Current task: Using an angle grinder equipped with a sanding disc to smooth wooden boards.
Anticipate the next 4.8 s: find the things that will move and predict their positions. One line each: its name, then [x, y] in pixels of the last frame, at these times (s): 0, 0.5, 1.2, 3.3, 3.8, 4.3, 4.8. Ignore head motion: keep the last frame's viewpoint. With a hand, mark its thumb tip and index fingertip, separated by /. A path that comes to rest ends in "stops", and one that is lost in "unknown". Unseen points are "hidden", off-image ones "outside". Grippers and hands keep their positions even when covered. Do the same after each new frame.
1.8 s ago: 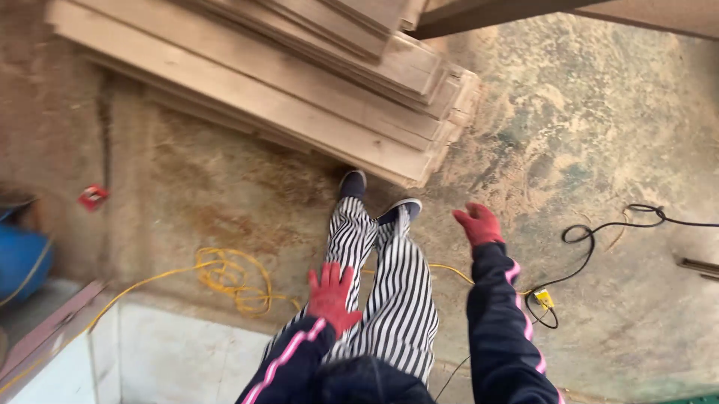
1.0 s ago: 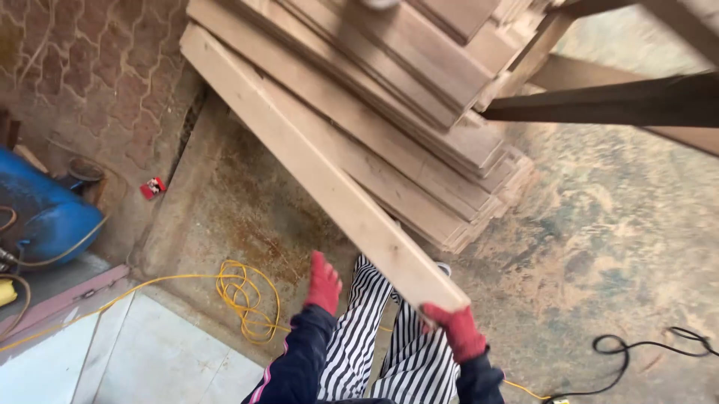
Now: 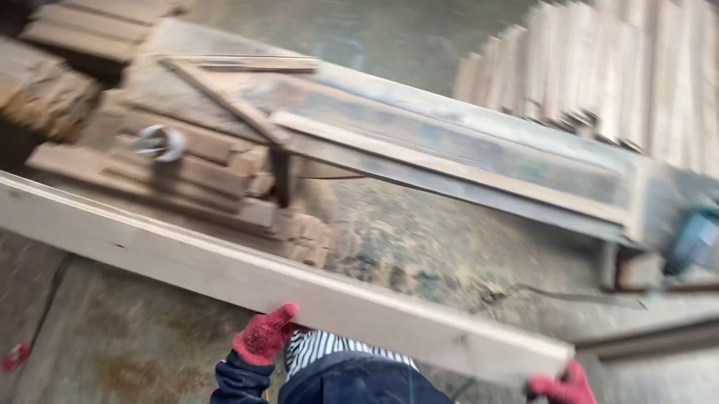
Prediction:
long pale wooden board: [264, 283] [401, 180] [437, 156] [446, 154] [453, 141] stops
teal angle grinder with sanding disc: [693, 239] [693, 239] hidden [699, 228] [561, 158] [442, 154] [438, 167]
left hand: [291, 310]/[301, 305] [485, 199]/[478, 206] [485, 174]/[470, 152] [629, 204]/[612, 198] [584, 176]/[582, 150] [449, 139]/[447, 137] [431, 157]/[447, 162]
right hand: [537, 386]/[532, 361] [677, 355]/[651, 331] [591, 219]/[582, 221] [654, 243]/[659, 243] [562, 216]/[555, 194] [438, 211]/[447, 198] [426, 226]/[446, 210]

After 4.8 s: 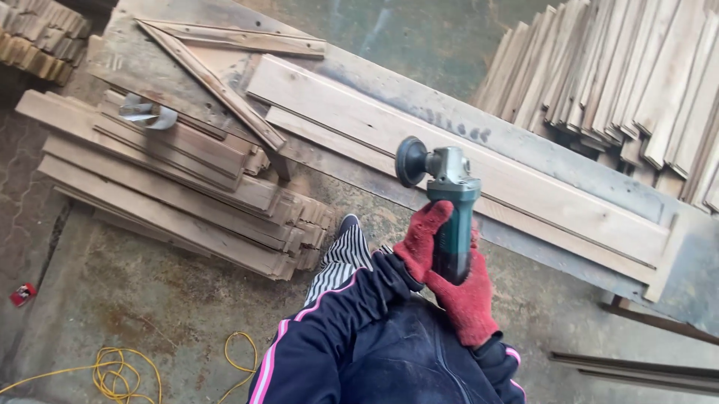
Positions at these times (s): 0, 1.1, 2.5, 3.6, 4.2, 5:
teal angle grinder with sanding disc: [453, 208] [431, 172] [298, 94] [479, 179] [454, 173] [279, 101]
left hand: [446, 208]/[464, 208] [443, 201]/[436, 188] [319, 119]/[317, 119] [487, 209]/[477, 194] [467, 201]/[455, 186] [302, 120]/[298, 121]
right hand: [427, 277]/[453, 255] [389, 215]/[415, 214] [254, 145]/[285, 127] [435, 219]/[455, 218] [415, 218]/[438, 216] [255, 160]/[288, 139]

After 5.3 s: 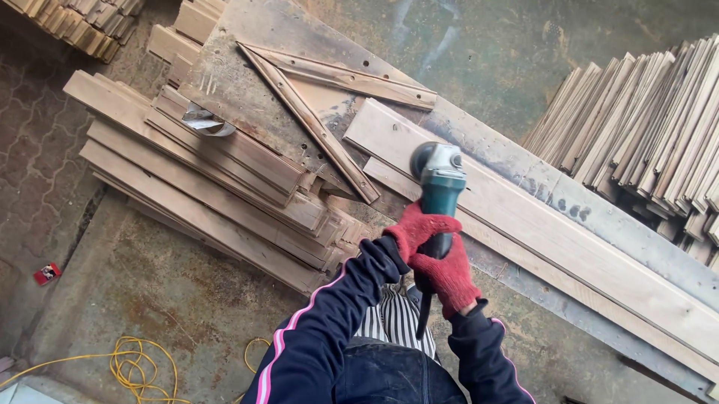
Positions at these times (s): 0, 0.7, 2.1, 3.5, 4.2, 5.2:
teal angle grinder with sanding disc: [440, 198] [379, 175] [408, 152] [526, 226] [465, 195] [612, 301]
left hand: [456, 222]/[440, 205] [401, 193]/[389, 183] [434, 178]/[420, 171] [535, 256]/[522, 236] [477, 222]/[464, 206] [616, 338]/[593, 308]
right hand: [393, 258]/[423, 241] [350, 242]/[379, 219] [378, 220]/[403, 200] [484, 276]/[503, 269] [427, 256]/[451, 240] [549, 329]/[567, 329]

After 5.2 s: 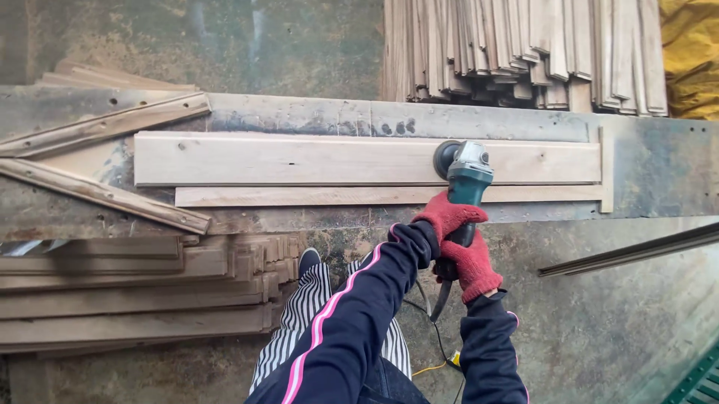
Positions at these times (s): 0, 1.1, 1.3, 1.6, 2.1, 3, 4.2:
teal angle grinder with sanding disc: [466, 189] [316, 195] [343, 200] [268, 200] [433, 198] [201, 191] [304, 178]
left hand: [485, 218]/[465, 201] [341, 208]/[333, 205] [367, 219]/[351, 206] [302, 209]/[285, 205] [453, 226]/[431, 211] [241, 198]/[229, 200] [336, 190]/[320, 188]
right hand: [427, 245]/[446, 235] [293, 273]/[320, 238] [324, 271]/[347, 243] [267, 272]/[293, 226] [407, 264]/[427, 248] [210, 271]/[239, 224] [312, 253]/[329, 218]

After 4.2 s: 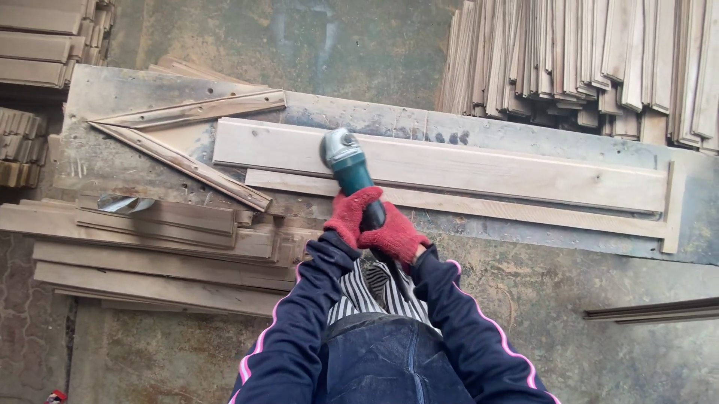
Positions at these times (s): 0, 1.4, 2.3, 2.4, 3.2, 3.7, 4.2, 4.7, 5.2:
teal angle grinder with sanding disc: [353, 176] [240, 143] [436, 181] [403, 177] [361, 168] [396, 188] [455, 198] [423, 193] [426, 187]
left hand: [380, 191]/[364, 188] [271, 154]/[259, 162] [464, 206]/[443, 193] [432, 198]/[413, 188] [385, 172]/[375, 173] [418, 209]/[410, 193] [472, 214]/[454, 202] [396, 240]/[433, 205] [444, 199]/[430, 192]
right hand: [351, 244]/[370, 215] [249, 211]/[273, 181] [413, 247]/[431, 230] [385, 245]/[405, 225] [338, 217]/[355, 206] [373, 232]/[382, 222] [426, 238]/[434, 230] [409, 236]/[416, 226] [410, 229]/[415, 219]

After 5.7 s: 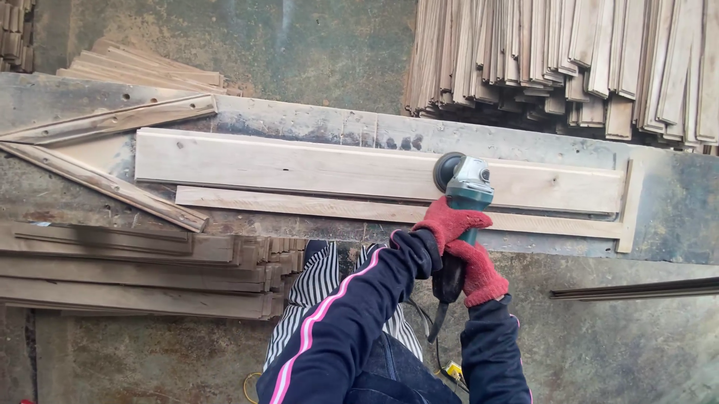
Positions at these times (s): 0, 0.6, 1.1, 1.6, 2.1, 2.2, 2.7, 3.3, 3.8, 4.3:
teal angle grinder with sanding disc: [465, 204] [260, 187] [368, 193] [346, 185] [341, 180] [298, 176] [166, 159] [416, 206] [256, 177] [184, 172]
left hand: [481, 221]/[461, 205] [288, 189]/[276, 184] [385, 204]/[373, 191] [353, 195]/[367, 181] [364, 187]/[352, 177] [322, 176]/[312, 170] [201, 156]/[195, 157] [417, 223]/[409, 208] [286, 180]/[280, 173] [217, 169]/[217, 170]
right hand: [442, 248]/[446, 238] [242, 238]/[256, 228] [335, 244]/[343, 235] [319, 237]/[328, 228] [318, 236]/[326, 225] [272, 233]/[283, 221] [150, 210]/[170, 201] [415, 248]/[407, 246] [221, 240]/[235, 227] [161, 226]/[182, 216]

